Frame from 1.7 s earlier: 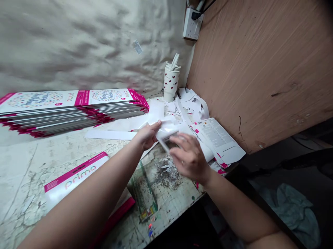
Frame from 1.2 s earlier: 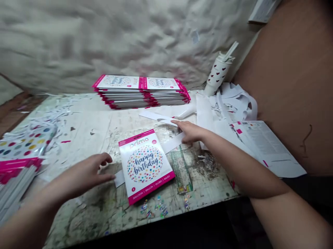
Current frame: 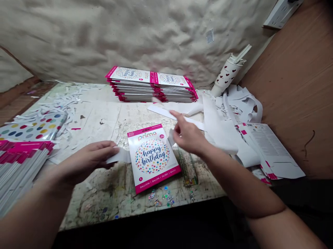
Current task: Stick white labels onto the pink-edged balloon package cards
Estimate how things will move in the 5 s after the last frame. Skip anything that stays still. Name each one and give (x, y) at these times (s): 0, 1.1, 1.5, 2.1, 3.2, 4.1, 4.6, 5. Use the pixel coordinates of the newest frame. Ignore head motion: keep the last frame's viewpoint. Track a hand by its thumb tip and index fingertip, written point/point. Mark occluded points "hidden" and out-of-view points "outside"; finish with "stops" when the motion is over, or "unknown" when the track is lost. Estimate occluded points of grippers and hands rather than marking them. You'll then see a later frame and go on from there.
bundle of pink-edged balloon packages: (153, 158) (153, 158) (153, 158) (153, 158) (153, 158) (87, 144) hidden hidden
white paper band strip: (122, 156) (151, 151) (153, 151) (149, 152) (149, 152) hidden hidden hidden
white barcode label: (160, 104) (151, 139) (150, 139) (153, 132) (154, 150) hidden hidden hidden
left hand: (122, 149)/(118, 156) (155, 147)/(152, 148) (155, 147)/(155, 150) (161, 169)/(154, 153) (163, 174)/(162, 160) (86, 180)/(100, 139) unknown
right hand: (175, 134)/(169, 114) (168, 161)/(155, 141) (169, 161)/(155, 140) (167, 154)/(157, 134) (158, 157)/(159, 144) (135, 147)/(125, 150) (161, 130)/(159, 126) (173, 118)/(171, 119)

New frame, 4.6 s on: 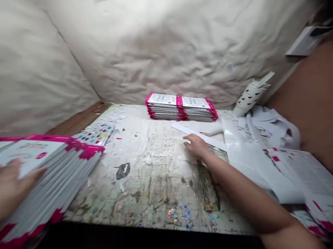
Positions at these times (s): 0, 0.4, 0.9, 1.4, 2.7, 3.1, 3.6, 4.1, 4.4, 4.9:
white paper band strip: (200, 136) (191, 129) (192, 129) (191, 130) (181, 157) stops
bundle of pink-edged balloon packages: hidden hidden (164, 98) (164, 98) (158, 96) (157, 95) (158, 96) (148, 159) (175, 167) (198, 193)
right hand: (185, 146)/(183, 141) (195, 135)/(193, 136) (195, 136)/(195, 131) (193, 132)/(192, 132) (166, 101)/(164, 97) (164, 104)/(160, 102) (166, 101)/(162, 98) (158, 172)/(149, 174) (215, 168)/(208, 148) (205, 212)/(213, 181)

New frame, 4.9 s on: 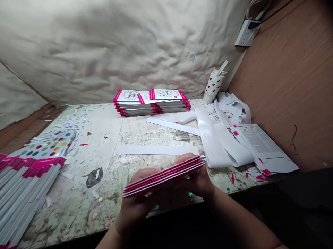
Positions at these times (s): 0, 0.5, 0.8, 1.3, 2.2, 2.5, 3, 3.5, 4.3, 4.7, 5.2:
glossy white label backing sheet: (213, 140) (213, 140) (213, 140) (213, 140) (231, 115) (222, 112) (220, 110) (205, 136) stops
white paper band strip: (157, 150) (155, 149) (156, 163) (194, 148) (194, 148) (194, 148) (194, 148) (194, 148) (135, 164) (155, 153) (157, 155)
bundle of pink-edged balloon packages: (164, 176) (211, 146) (195, 157) (163, 164) stops
white barcode label: hidden hidden hidden hidden hidden (213, 125) (209, 125) (187, 126) (184, 126) (156, 133) (154, 142)
left hand: (160, 193)/(155, 173) (148, 163)/(145, 149) (145, 182)/(141, 166) (140, 182)/(141, 167) (216, 119)/(215, 120) (214, 116)/(213, 117) (213, 115)/(209, 117) unknown
right hand: (174, 191)/(179, 163) (220, 148)/(220, 138) (201, 148)/(199, 140) (164, 153)/(166, 145) (229, 119)/(227, 111) (221, 125)/(221, 113) (220, 126)/(216, 127) (197, 153)/(191, 129) (194, 146)/(191, 128) (164, 155)/(161, 133) (169, 170)/(159, 147)

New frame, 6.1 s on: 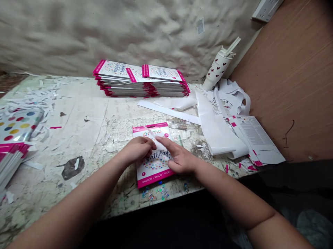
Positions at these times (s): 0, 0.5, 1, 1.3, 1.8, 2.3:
white barcode label: (151, 135) (156, 137) (158, 130) (158, 130) (157, 145) (155, 146)
left hand: (153, 144)/(155, 149) (159, 164)/(152, 149) (160, 164)/(159, 150) (160, 165)/(160, 151) (160, 165)/(160, 151) (160, 168)/(161, 156)
right hand: (170, 162)/(157, 138) (167, 162)/(159, 139) (167, 160)/(163, 135) (168, 135)/(171, 131) (162, 141)/(166, 141) (156, 156)/(159, 141)

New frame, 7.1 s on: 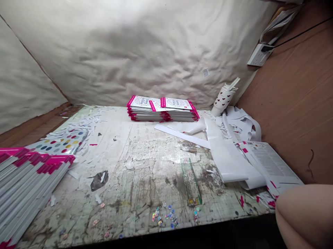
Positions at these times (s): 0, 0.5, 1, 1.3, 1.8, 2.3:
white paper band strip: (182, 136) (182, 136) (182, 136) (168, 127) (173, 128) (173, 128)

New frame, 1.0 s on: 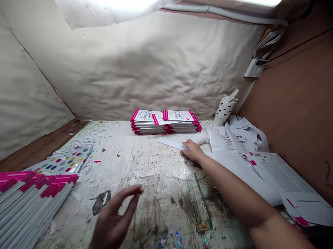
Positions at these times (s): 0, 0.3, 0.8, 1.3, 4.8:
white paper band strip: (178, 145) (173, 143) (178, 144) (178, 144) (162, 184)
bundle of pink-edged balloon packages: (178, 116) (178, 116) (178, 116) (178, 116) (177, 110)
left hand: (136, 202)/(135, 191) (143, 203)/(143, 192) (143, 201)/(142, 190) (147, 198)/(147, 190) (149, 202)/(151, 182)
right hand: (182, 151)/(182, 147) (182, 149)/(182, 148) (183, 150)/(182, 147) (184, 150)/(181, 150) (182, 112)/(178, 110)

